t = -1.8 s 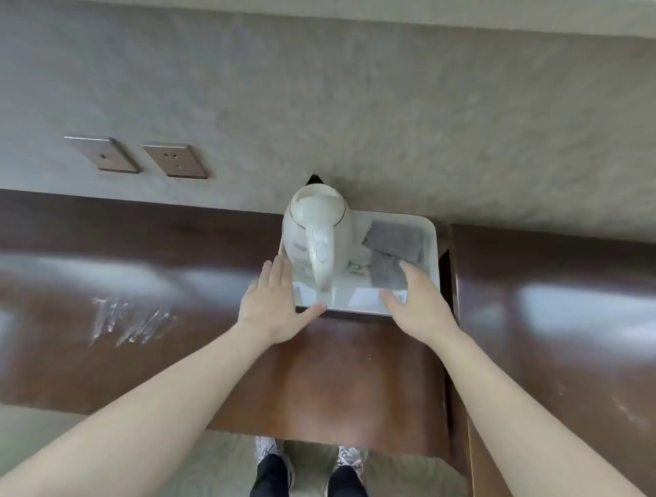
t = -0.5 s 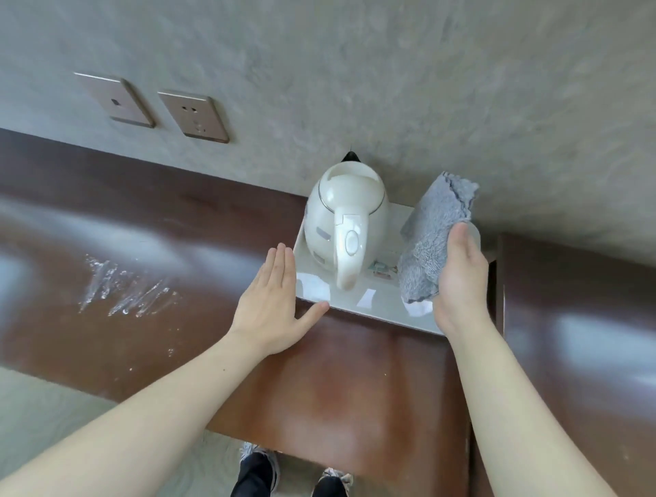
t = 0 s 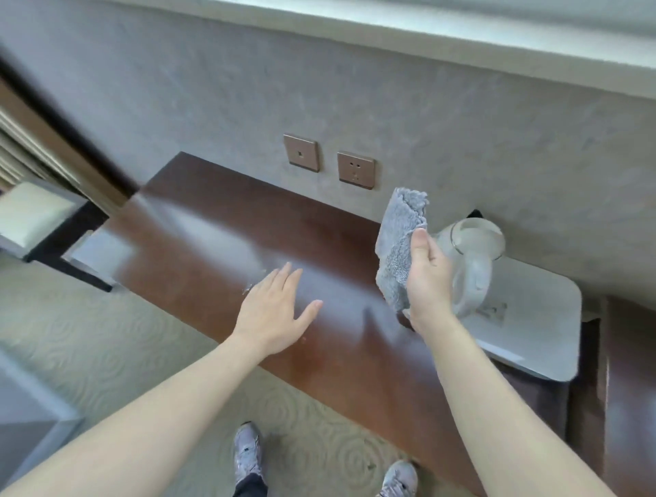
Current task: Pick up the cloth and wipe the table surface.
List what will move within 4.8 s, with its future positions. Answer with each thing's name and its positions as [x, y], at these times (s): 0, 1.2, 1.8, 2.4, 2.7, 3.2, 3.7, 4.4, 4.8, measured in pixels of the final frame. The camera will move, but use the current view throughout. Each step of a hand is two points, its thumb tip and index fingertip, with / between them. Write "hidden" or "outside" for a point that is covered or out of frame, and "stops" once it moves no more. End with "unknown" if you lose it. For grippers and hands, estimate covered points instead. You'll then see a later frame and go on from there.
gray cleaning cloth: [401, 249] [325, 344] [280, 352] [345, 313] [292, 346] [363, 269] [284, 324] [323, 262] [281, 326]
left hand: [317, 299]/[297, 265] [241, 299]/[235, 267] stops
right hand: [415, 230]/[394, 237] [311, 331]/[343, 323] [267, 347]/[295, 335] [331, 299]/[356, 289] [279, 335]/[306, 323] [350, 258]/[368, 246] [275, 318]/[292, 300] [310, 253]/[323, 238] [273, 315]/[297, 301]

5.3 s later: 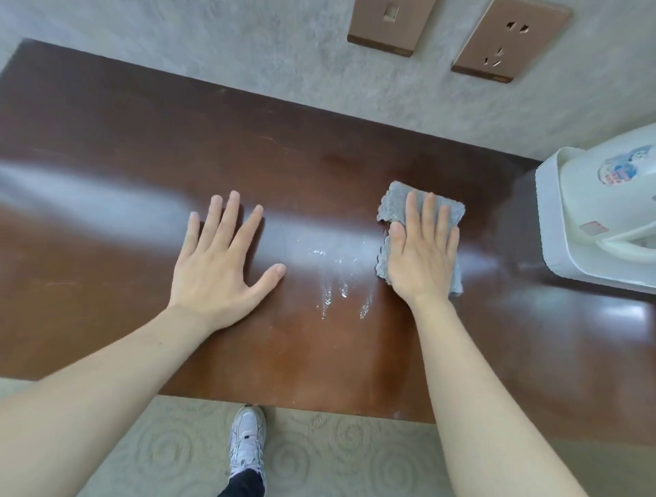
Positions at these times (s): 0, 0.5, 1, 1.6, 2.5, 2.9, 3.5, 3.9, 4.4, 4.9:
gray cleaning cloth: [420, 239] [404, 279] [387, 189] [350, 153] [334, 156] [366, 157] [393, 162] [390, 215] [383, 309] [393, 169]
left hand: [279, 263]/[254, 205] [291, 250]/[263, 200] [287, 248]/[262, 205] [286, 252]/[262, 208] [284, 253]/[262, 208] [282, 251]/[261, 208] [285, 249]/[260, 205] [281, 243]/[260, 199] stops
right hand: [400, 224]/[417, 196] [385, 260]/[415, 236] [365, 178]/[378, 151] [324, 140]/[344, 114] [312, 139]/[332, 114] [343, 149]/[353, 122] [375, 145]/[393, 124] [372, 209]/[378, 178] [370, 303]/[389, 268] [374, 162]/[394, 137]

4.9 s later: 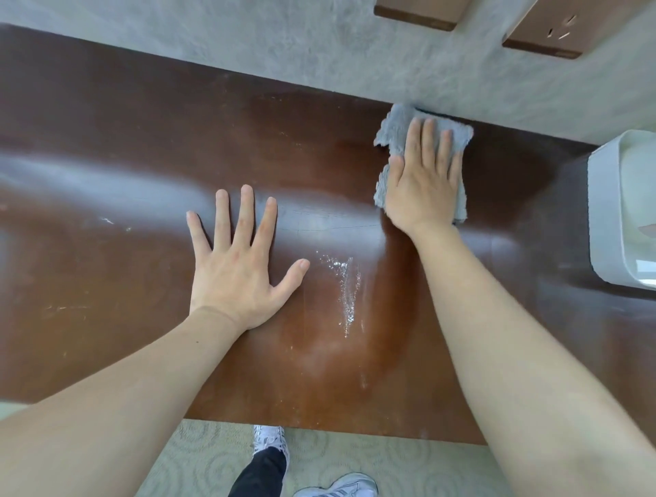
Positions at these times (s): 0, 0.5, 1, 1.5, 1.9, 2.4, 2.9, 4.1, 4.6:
gray cleaning cloth: [422, 164] [369, 331] [378, 186] [377, 301] [346, 365] [350, 168] [312, 359] [322, 135] [306, 329]
left hand: [302, 255]/[266, 203] [301, 252]/[266, 202] [299, 253]/[265, 201] [280, 256]/[257, 200] [244, 288]/[207, 233] [239, 285]/[207, 232] [232, 282]/[205, 233] stops
right hand: [401, 156]/[424, 125] [351, 331]/[369, 289] [354, 179]/[377, 147] [355, 299]/[373, 258] [314, 359]/[344, 320] [322, 166]/[344, 134] [280, 356]/[302, 314] [299, 132]/[317, 100] [277, 338]/[288, 292]

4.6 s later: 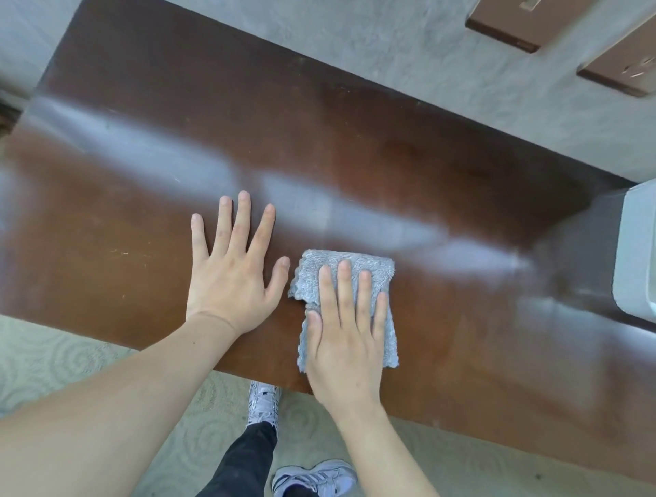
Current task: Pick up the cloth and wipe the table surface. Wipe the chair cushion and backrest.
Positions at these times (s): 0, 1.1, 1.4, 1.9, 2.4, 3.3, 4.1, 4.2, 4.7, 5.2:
gray cleaning cloth: [344, 309] [366, 193] [352, 189] [350, 220] [499, 251] [387, 141] [282, 369] [247, 464] outside hidden
left hand: [279, 256]/[261, 206] [281, 256]/[264, 205] [280, 256]/[264, 205] [272, 253]/[263, 208] [273, 253]/[261, 206] [269, 250]/[261, 208] [234, 433]/[226, 379] outside/[191, 458] outside unknown
right hand: [316, 313]/[331, 273] [341, 188]/[364, 158] [327, 192]/[347, 159] [321, 216]/[346, 185] [484, 239]/[512, 221] [359, 145]/[375, 111] [288, 371]/[264, 385] [243, 432]/[211, 465] outside unknown

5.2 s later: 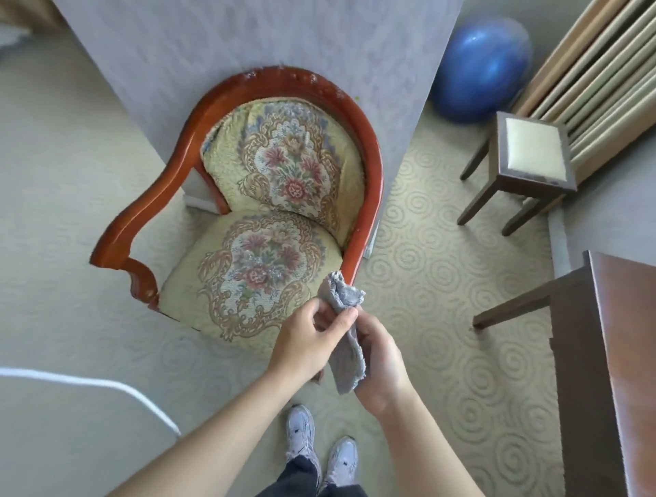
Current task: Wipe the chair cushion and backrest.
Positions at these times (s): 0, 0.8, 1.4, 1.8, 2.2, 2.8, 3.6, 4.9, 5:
gray cleaning cloth: [344, 329] [189, 286] [202, 280] [279, 276] [308, 266] [269, 256] [292, 240] [296, 245] [279, 242]
left hand: [356, 311]/[341, 325] [185, 267]/[197, 276] [210, 276]/[213, 261] [231, 268]/[235, 255] [243, 276]/[232, 248] stops
right hand: [345, 309]/[322, 308] [196, 284]/[194, 313] [196, 275]/[215, 259] [286, 266]/[282, 269] [303, 269]/[302, 279] [254, 257]/[270, 250] [291, 242]/[286, 248] [280, 241]/[294, 237] [264, 243]/[277, 235]

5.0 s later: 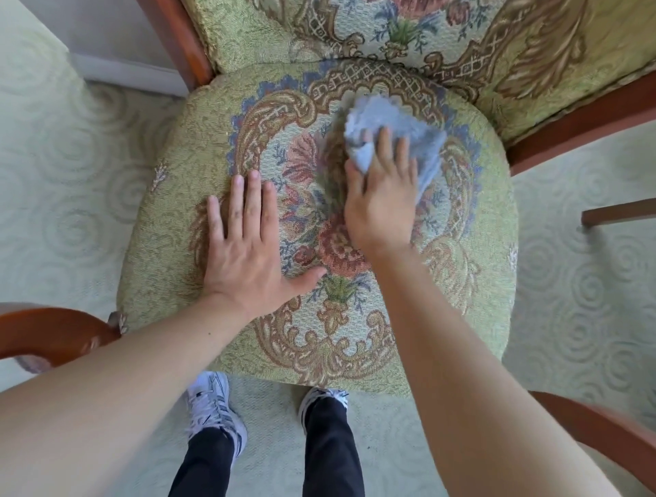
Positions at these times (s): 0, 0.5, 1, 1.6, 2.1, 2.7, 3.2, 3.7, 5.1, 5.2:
gray cleaning cloth: [394, 147] [384, 243] [477, 220] [397, 110] [278, 99] [450, 99] [420, 175] [450, 280] [351, 173] [382, 168]
left hand: [326, 261]/[262, 179] [326, 262]/[263, 178] [325, 260]/[263, 178] [326, 261]/[264, 183] [325, 257]/[264, 180] [325, 260]/[264, 185] [325, 259]/[265, 183] [326, 261]/[265, 180] [317, 254]/[279, 180] [326, 239]/[282, 170]
right hand: [356, 156]/[376, 127] [401, 251]/[367, 245] [440, 214]/[470, 201] [390, 113]/[378, 122] [241, 117]/[253, 101] [491, 70]/[449, 102] [378, 195]/[394, 163] [482, 279]/[439, 274] [349, 168]/[320, 203] [408, 152]/[370, 163]

